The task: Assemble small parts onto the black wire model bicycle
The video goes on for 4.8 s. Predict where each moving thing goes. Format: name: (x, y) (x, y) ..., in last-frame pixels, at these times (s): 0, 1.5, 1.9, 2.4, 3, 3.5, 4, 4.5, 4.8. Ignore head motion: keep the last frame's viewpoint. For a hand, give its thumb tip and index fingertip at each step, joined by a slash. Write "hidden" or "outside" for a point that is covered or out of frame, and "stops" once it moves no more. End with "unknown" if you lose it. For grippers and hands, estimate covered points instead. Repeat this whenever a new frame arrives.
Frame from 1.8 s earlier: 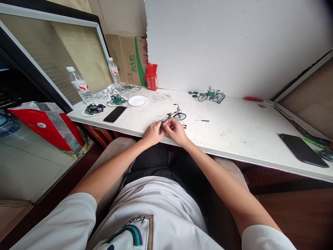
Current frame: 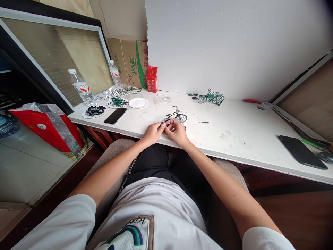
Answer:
left hand: (165, 125)/(162, 131) (164, 121)/(161, 128) (163, 121)/(162, 127) (165, 122)/(164, 126) (169, 130)/(169, 125) (168, 129)/(170, 124) (165, 125)/(167, 122) stops

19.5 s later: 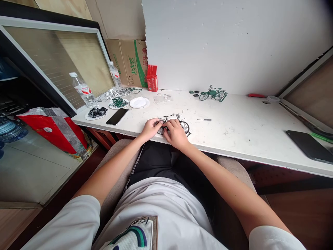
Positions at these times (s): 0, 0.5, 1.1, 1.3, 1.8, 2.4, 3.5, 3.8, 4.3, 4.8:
black wire model bicycle: (173, 125) (173, 125) (172, 125) (173, 125) (172, 125) (173, 123) (173, 119) stops
left hand: (163, 122)/(164, 124) (163, 122)/(164, 125) (163, 122)/(164, 124) (163, 122)/(164, 124) (160, 125)/(163, 122) (156, 123)/(164, 120) (165, 126)/(164, 121) (167, 127)/(166, 123) stops
right hand: (166, 130)/(161, 126) (165, 130)/(161, 127) (165, 131)/(161, 127) (165, 130)/(162, 127) (166, 129)/(163, 127) (167, 128)/(164, 126) (167, 126)/(164, 123) (165, 125)/(165, 124) (166, 125)/(167, 126) (169, 122)/(170, 124)

